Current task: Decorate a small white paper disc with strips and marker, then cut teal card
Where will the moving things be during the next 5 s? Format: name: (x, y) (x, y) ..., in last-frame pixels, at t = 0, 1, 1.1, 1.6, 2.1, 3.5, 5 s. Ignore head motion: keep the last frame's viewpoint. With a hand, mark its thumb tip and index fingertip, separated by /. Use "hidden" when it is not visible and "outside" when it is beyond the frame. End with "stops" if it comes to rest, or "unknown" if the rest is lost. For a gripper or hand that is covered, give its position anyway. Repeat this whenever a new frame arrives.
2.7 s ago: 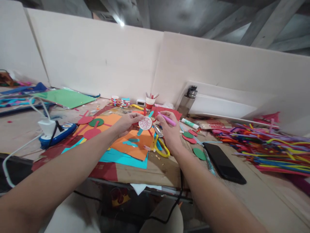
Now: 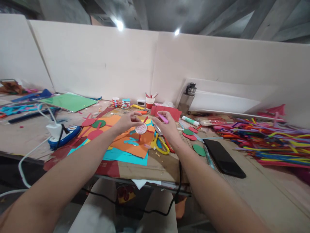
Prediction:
white paper disc with strips: (141, 128) (152, 116) (152, 116) (146, 114) (145, 115) (146, 117) (143, 115)
pink marker: (163, 118) (168, 121) (168, 121) (169, 123) (165, 121) stops
left hand: (144, 123)/(142, 116) (143, 113)/(145, 119) (146, 116)/(147, 120) (144, 115)/(142, 116) (144, 115)/(142, 117) (146, 117)/(142, 118) (142, 115)/(139, 115)
right hand: (153, 118)/(157, 114) (156, 117)/(161, 116) (155, 118)/(161, 117) (159, 115)/(161, 116) (157, 115)/(156, 117) (154, 117)/(153, 119) (157, 115)/(156, 116)

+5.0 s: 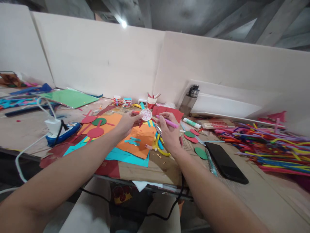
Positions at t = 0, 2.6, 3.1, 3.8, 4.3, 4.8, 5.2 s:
white paper disc with strips: (146, 115) (118, 95) stops
pink marker: (168, 122) (159, 131) (159, 131) (158, 133) stops
left hand: (145, 114)/(141, 115) (117, 94)/(115, 93) unknown
right hand: (161, 116)/(160, 116) (150, 127)/(149, 128) (150, 127)/(149, 128) (149, 130)/(148, 131) (149, 131)/(148, 132) (149, 132)/(147, 133) (149, 134)/(147, 133)

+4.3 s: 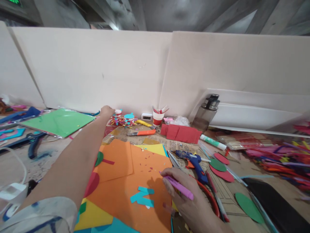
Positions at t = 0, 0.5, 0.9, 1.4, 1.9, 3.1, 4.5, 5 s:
left hand: (114, 112)/(113, 111) (113, 111)/(112, 111) (115, 110)/(115, 110) (114, 110)/(113, 110) (115, 110)/(115, 110) (115, 116)/(122, 109) unknown
right hand: (164, 181)/(161, 179) (164, 183)/(161, 181) (164, 186)/(160, 183) (164, 185)/(160, 183) (165, 188)/(160, 182) (163, 184)/(159, 183) stops

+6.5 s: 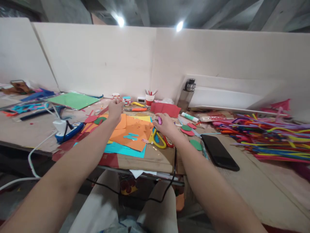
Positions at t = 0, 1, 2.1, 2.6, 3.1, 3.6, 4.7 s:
pink marker: (159, 120) (152, 129) (156, 116) (149, 114) (149, 116) (155, 117) (161, 95)
translucent pink marker cap: (146, 141) (146, 141) hidden (144, 112) (143, 113) (145, 116) (153, 95)
left hand: (126, 102)/(118, 104) (139, 117)/(137, 119) (145, 122)/(144, 123) (142, 111)/(142, 112) (142, 114)/(143, 113) (144, 117)/(143, 117) (139, 109)/(137, 109)
right hand: (154, 121)/(155, 115) (146, 131)/(147, 125) (149, 121)/(150, 107) (151, 113)/(150, 115) (151, 115)/(151, 116) (151, 114)/(154, 117) (160, 94)/(162, 95)

